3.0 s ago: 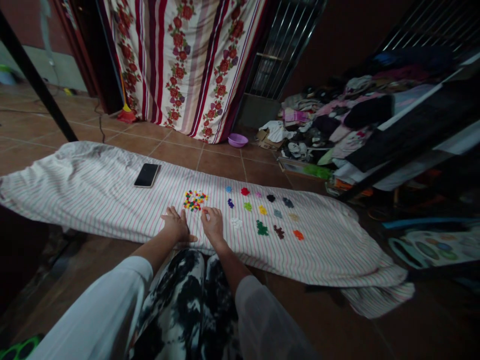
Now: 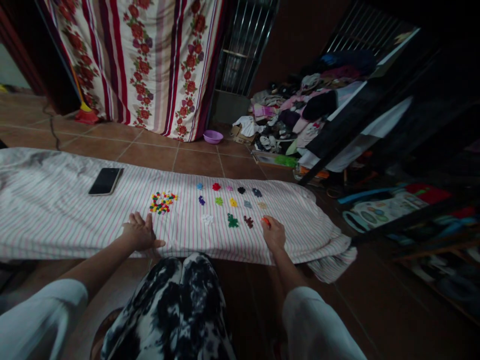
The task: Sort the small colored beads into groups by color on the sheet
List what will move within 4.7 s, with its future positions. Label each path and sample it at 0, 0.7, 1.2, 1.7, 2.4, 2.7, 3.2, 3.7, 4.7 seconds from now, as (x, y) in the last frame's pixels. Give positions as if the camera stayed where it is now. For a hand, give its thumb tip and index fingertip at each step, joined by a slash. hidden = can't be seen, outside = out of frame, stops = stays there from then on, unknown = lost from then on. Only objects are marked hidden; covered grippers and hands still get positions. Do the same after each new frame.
small pink bead: hidden hidden hidden hidden hidden hidden hidden (166, 210) (214, 195)
right hand: (264, 221)/(262, 217) (268, 221)/(265, 219) (230, 209)/(227, 205) (166, 216)/(162, 212) (163, 213)/(163, 212) (166, 213)/(164, 213) (165, 213)/(164, 212) (166, 213)/(164, 212) (215, 199)/(211, 197)

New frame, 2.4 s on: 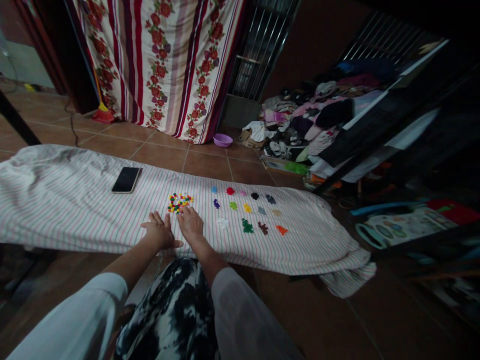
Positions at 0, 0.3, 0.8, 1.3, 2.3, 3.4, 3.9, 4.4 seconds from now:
small pink bead: hidden hidden hidden (182, 212) (228, 199) (243, 192) hidden hidden
right hand: (179, 214)/(179, 213) (182, 215)/(180, 215) (181, 215)/(179, 214) (183, 215)/(180, 214) (230, 204)/(225, 201) (242, 195)/(241, 191) stops

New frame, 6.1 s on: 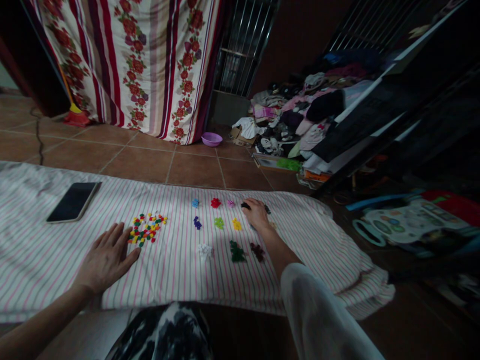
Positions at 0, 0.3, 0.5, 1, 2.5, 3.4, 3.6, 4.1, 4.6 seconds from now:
right hand: (245, 208)/(241, 202) (242, 208)/(237, 204) (248, 204)/(243, 201) (268, 208)/(267, 207) (258, 208)/(255, 205) (261, 201)/(258, 199) (271, 204)/(268, 204) (269, 227)/(264, 227) (271, 227)/(266, 227)

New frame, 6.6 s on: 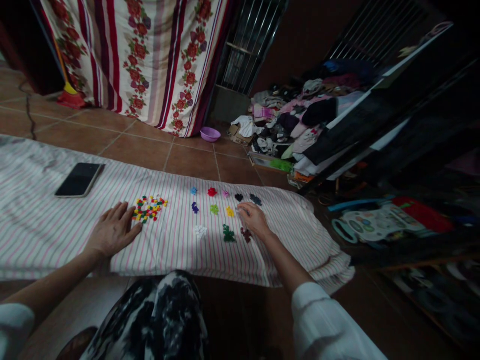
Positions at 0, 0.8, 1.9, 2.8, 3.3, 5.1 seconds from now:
small green bead: hidden hidden hidden (153, 213) (157, 216) (220, 229)
left hand: (138, 225)/(137, 212) (139, 222)/(137, 209) (129, 221)/(130, 208) stops
right hand: (241, 210)/(236, 209) (199, 214)/(192, 201) (190, 208)/(182, 205) (157, 219)/(149, 217) (162, 220)/(157, 216) (219, 233)/(217, 228)

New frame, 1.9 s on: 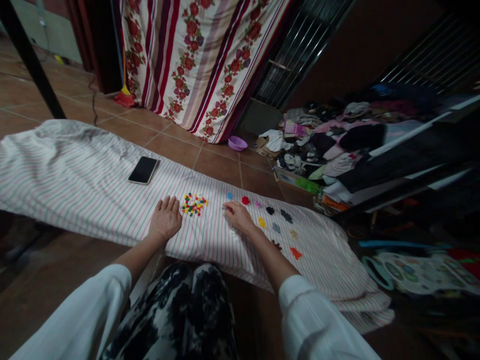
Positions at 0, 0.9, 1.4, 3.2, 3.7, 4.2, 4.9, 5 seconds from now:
small green bead: hidden (196, 209) (200, 213) (252, 237) hidden hidden hidden hidden
right hand: (228, 212)/(221, 208) (199, 215)/(193, 212) (204, 218)/(201, 213) (252, 240)/(249, 236) (254, 240)/(248, 237) (254, 240)/(249, 238) (248, 235)/(244, 228) (238, 232)/(233, 226)

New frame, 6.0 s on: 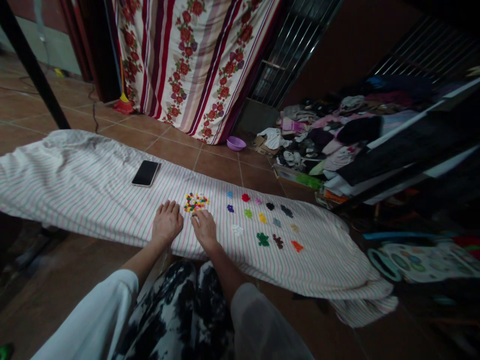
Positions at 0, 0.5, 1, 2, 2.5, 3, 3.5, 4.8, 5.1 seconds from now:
small green bead: hidden (195, 214) (199, 216) (243, 227) (262, 235) (262, 234) hidden hidden hidden
right hand: (193, 217)/(191, 216) (196, 218)/(192, 218) (200, 221)/(196, 218) (246, 231)/(239, 227) (267, 239)/(259, 235) (264, 237)/(258, 233) (255, 235)/(252, 234) (261, 235)/(259, 230) (261, 235)/(259, 230)

